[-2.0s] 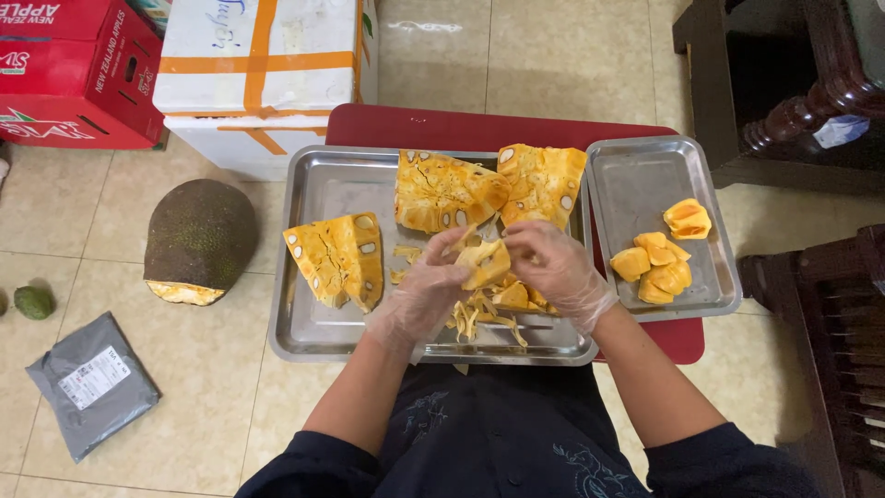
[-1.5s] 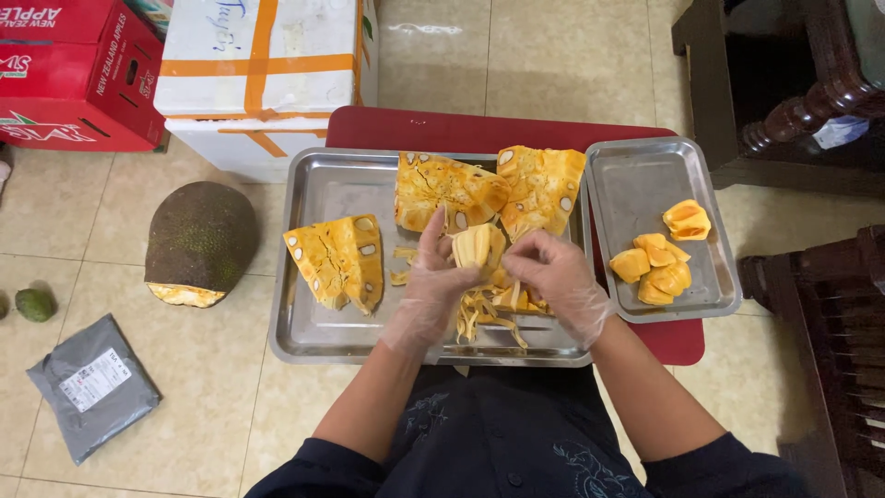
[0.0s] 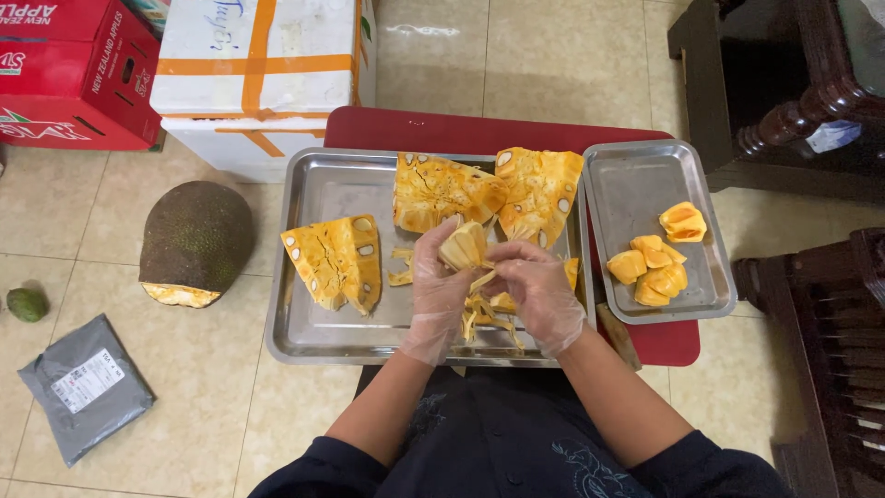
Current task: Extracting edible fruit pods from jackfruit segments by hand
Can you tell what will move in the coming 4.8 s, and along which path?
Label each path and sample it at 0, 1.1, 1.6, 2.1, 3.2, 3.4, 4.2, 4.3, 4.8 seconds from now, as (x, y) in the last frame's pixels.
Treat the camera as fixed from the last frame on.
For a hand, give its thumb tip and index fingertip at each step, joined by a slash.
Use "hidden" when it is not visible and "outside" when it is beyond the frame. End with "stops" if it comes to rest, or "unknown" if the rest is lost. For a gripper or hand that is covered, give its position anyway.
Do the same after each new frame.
pale yellow jackfruit pod with fibrous strands: (465, 246) (467, 254) (472, 257) (505, 256) (482, 259) (483, 265) (468, 255) stops
left hand: (491, 265)/(449, 221) (476, 281)/(457, 228) (474, 280)/(466, 234) (503, 299)/(455, 214) (496, 278)/(472, 228) (492, 288)/(469, 225) (472, 276)/(460, 230) (477, 278)/(457, 231) (487, 286)/(456, 233)
right hand: (494, 266)/(489, 254) (499, 244)/(512, 259) (500, 265)/(505, 241) (520, 256)/(518, 231) (494, 273)/(498, 265) (518, 260)/(516, 257) (508, 254)/(505, 253) (498, 256)/(496, 255) (475, 268)/(484, 262)

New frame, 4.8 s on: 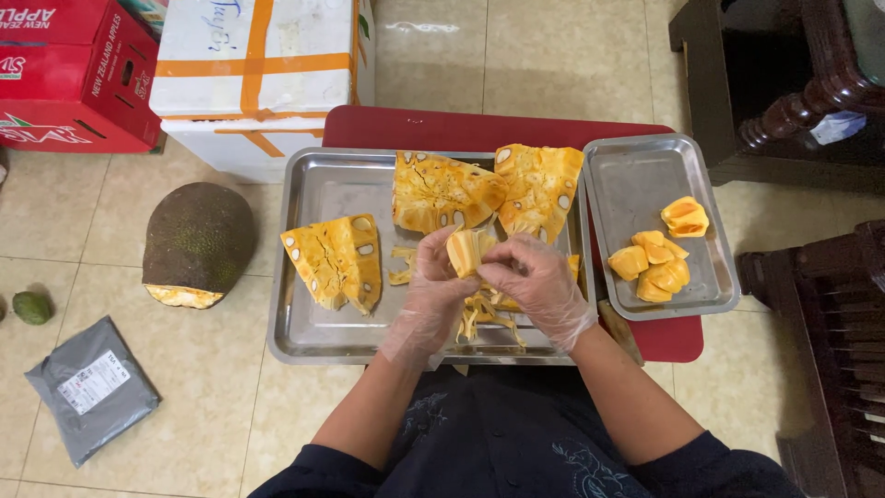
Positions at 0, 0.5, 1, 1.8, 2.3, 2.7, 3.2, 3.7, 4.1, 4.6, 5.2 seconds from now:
pale yellow jackfruit pod with fibrous strands: (466, 252) (469, 252) (475, 258) (489, 270) (475, 257) (474, 258) (477, 259) (468, 262) (479, 270) (487, 267) (482, 251)
left hand: (486, 285)/(454, 232) (489, 286)/(457, 233) (500, 288)/(465, 237) (491, 301)/(480, 244) (482, 285)/(457, 240) (496, 286)/(463, 239) (482, 280)/(473, 235) (455, 278)/(468, 232) (468, 284)/(469, 235) (472, 263)/(480, 242) (492, 270)/(476, 227)
right hand: (474, 267)/(483, 261) (480, 267)/(487, 258) (482, 277)/(490, 265) (518, 245)/(520, 246) (495, 258)/(501, 252) (479, 272)/(490, 267) (512, 239)/(516, 246) (541, 233)/(539, 190) (493, 265)/(489, 255) (502, 246)/(499, 243) (493, 253)/(501, 255)

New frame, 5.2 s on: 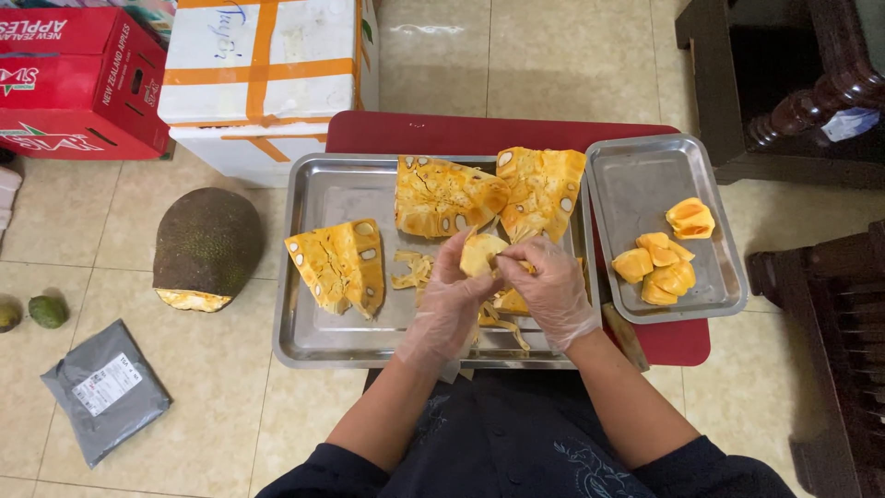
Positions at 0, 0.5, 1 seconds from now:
left hand: (493, 275)/(477, 231) (512, 286)/(477, 236) (514, 281)/(475, 235)

